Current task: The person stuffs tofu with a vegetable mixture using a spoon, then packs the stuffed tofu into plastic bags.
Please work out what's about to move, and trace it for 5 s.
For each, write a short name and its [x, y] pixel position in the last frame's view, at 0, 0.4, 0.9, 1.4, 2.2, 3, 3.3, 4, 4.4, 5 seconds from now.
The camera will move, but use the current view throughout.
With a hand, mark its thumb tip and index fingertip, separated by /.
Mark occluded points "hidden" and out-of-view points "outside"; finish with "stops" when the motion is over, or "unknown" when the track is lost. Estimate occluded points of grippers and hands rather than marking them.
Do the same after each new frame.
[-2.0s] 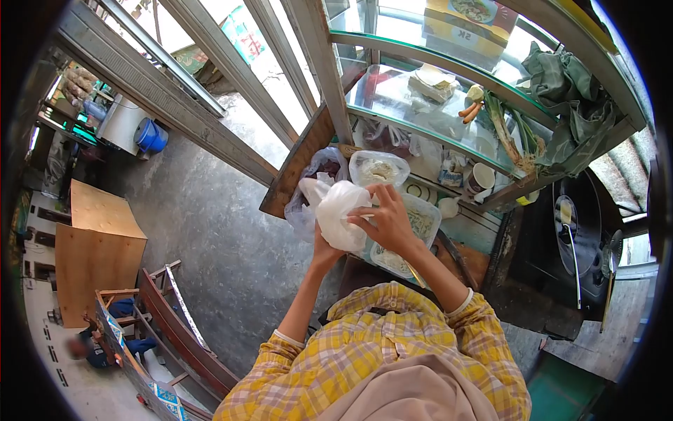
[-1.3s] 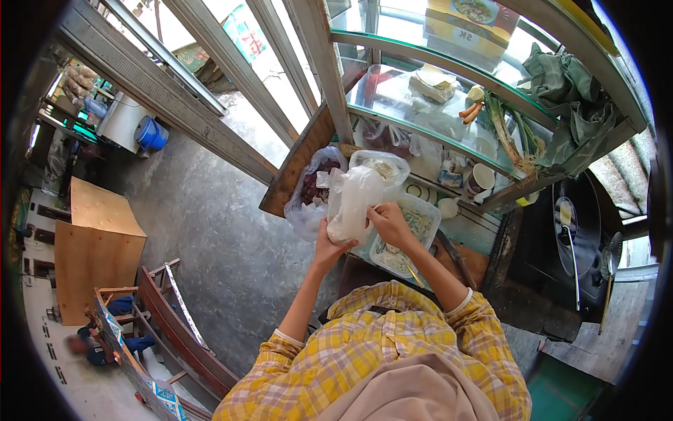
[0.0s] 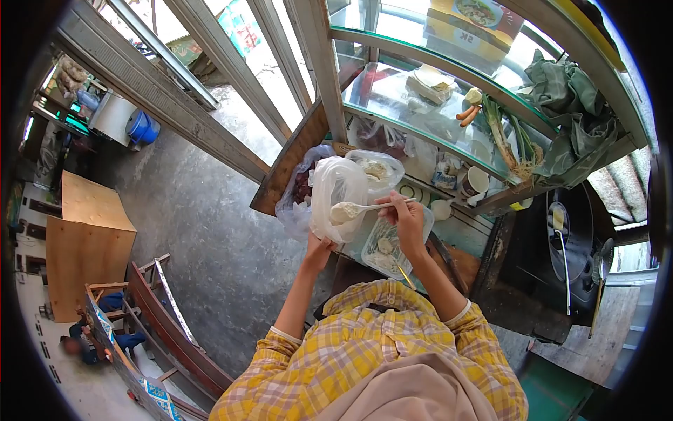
white plastic bag of flour: [338, 200] [316, 197] [317, 197] [318, 200] [332, 235] [356, 214] [371, 203] [387, 216] [400, 241] [400, 248]
white plastic spoon: [365, 208] [402, 233] [389, 253] [394, 251] hidden hidden hidden hidden [435, 254] [435, 257]
left hand: [322, 237]/[330, 215] [307, 227]/[310, 216] [309, 227]/[312, 214] [308, 232]/[311, 218] [298, 237]/[323, 202] [300, 223]/[347, 205] [336, 221]/[363, 224] [352, 221]/[363, 216] [374, 242]/[376, 233] [372, 251]/[377, 240]
right hand: [395, 192]/[378, 202] [428, 224]/[413, 229] [396, 253]/[395, 252] [401, 252]/[398, 248] [353, 270]/[348, 256] [368, 243]/[370, 235] [388, 201]/[386, 214] [413, 224]/[405, 232] [432, 253]/[423, 253] [439, 255]/[431, 253]

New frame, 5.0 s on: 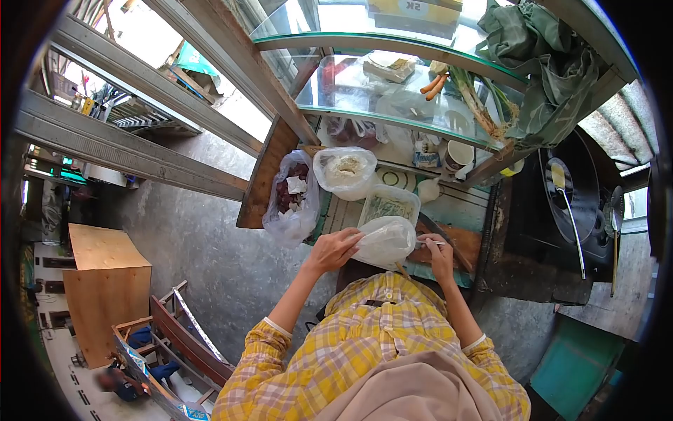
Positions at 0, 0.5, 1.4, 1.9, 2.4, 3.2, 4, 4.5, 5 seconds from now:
white plastic spoon: [426, 242] [420, 194] [361, 190] [361, 190] [353, 175] stops
left hand: [357, 248]/[360, 236] [359, 248]/[362, 237] [367, 247]/[367, 231] [368, 245]/[365, 233] [367, 246]/[362, 235] [350, 250]/[350, 232] [348, 249]/[349, 236] [341, 244]/[338, 239] [350, 245]/[347, 236]
right hand: [428, 240]/[420, 239] [434, 195]/[424, 194] [385, 233]/[383, 214] [371, 213]/[374, 210] [349, 175]/[354, 185] [407, 248]/[404, 239] stops

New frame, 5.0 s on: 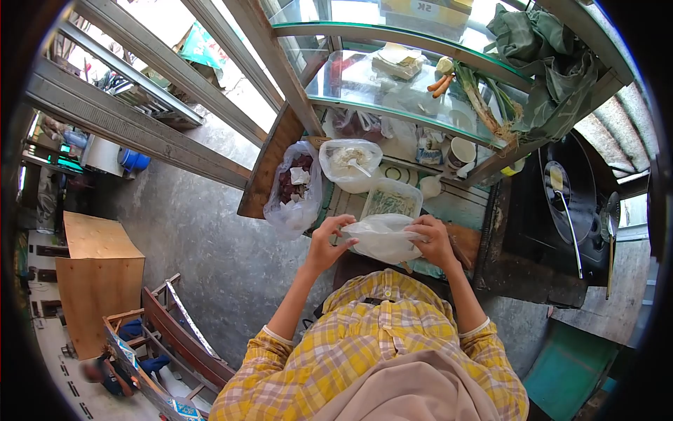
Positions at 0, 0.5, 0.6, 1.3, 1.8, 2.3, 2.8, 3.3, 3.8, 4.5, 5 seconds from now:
white plastic bag of flour: [383, 238] [383, 237] [382, 236] [382, 233] [376, 233] [376, 239] [377, 236] [377, 233] [381, 217] [379, 210] [287, 175]
left hand: [355, 234]/[352, 225] [358, 234]/[355, 226] [364, 240]/[359, 230] [372, 249]/[361, 211] [370, 245]/[363, 217] [369, 249]/[361, 225] [366, 245]/[360, 224] [366, 237]/[364, 229] [357, 218]/[361, 217] [352, 222]/[359, 221] [280, 198]/[292, 197]
right hand: [410, 242]/[406, 231] [410, 240]/[405, 230] [408, 240]/[403, 231] [408, 235]/[406, 225] [367, 241]/[367, 228] [366, 228]/[369, 224] [377, 227]/[381, 218] [383, 234]/[385, 224] [436, 225]/[441, 203] [419, 243]/[434, 204] [410, 242]/[418, 213]

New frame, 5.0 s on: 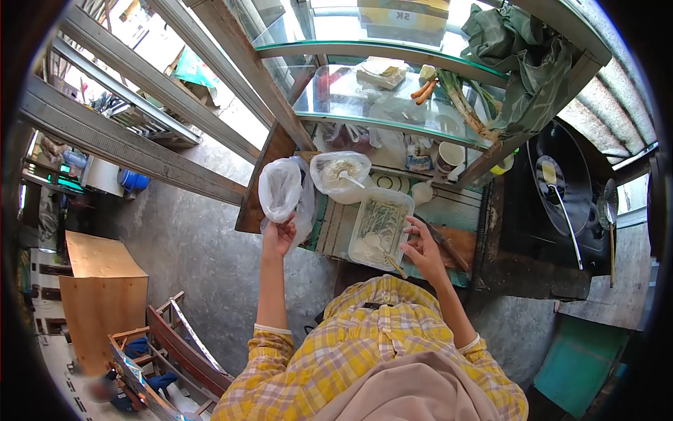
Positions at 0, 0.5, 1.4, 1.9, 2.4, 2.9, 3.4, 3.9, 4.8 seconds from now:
clear rectangular container of vegetable mixture: [381, 228] [381, 228] [381, 228] [377, 229] [386, 233] [396, 213] [390, 204] [388, 191] [382, 192]
gold metal spoon: [390, 260] [390, 260] [390, 260] [386, 261] [393, 255] [412, 245] [400, 232] [414, 223] [412, 218]
left hand: [275, 213]/[287, 210] [270, 224]/[295, 218] [271, 284]/[278, 273] [359, 229]/[352, 220] [368, 224]/[364, 216] [376, 225]/[359, 189] [370, 217]/[348, 182] [374, 216]/[344, 178] [370, 229]/[359, 202]
right hand: [401, 248]/[408, 219] [389, 251]/[392, 224] [262, 312]/[246, 291] [396, 269]/[405, 262] [404, 267]/[409, 264] [430, 263]/[429, 260] [427, 256]/[422, 245] [443, 242]/[438, 232] [436, 246]/[429, 233]

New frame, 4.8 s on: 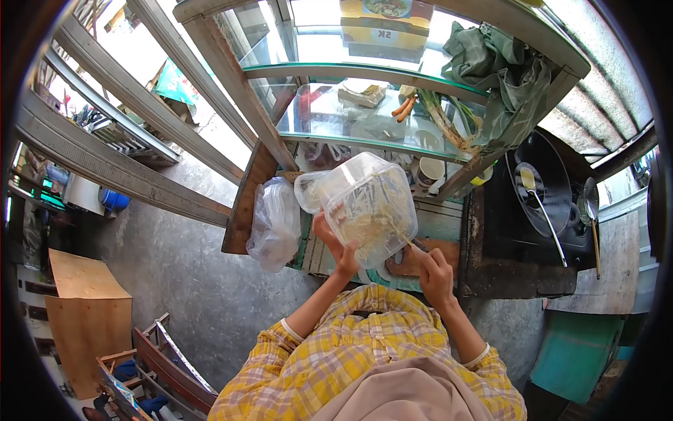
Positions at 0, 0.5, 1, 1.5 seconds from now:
clear rectangular container of vegetable mixture: [368, 210] [369, 215] [376, 222] [373, 226]
gold metal spoon: [401, 235] [401, 243] [388, 255] [402, 250]
left hand: [356, 245]/[344, 220] [356, 245]/[323, 217] [358, 245]/[330, 209] [355, 246]/[326, 212]
right hand: [422, 259]/[415, 246] [418, 266]/[416, 256] [418, 277]/[410, 267] [426, 272]/[420, 263]

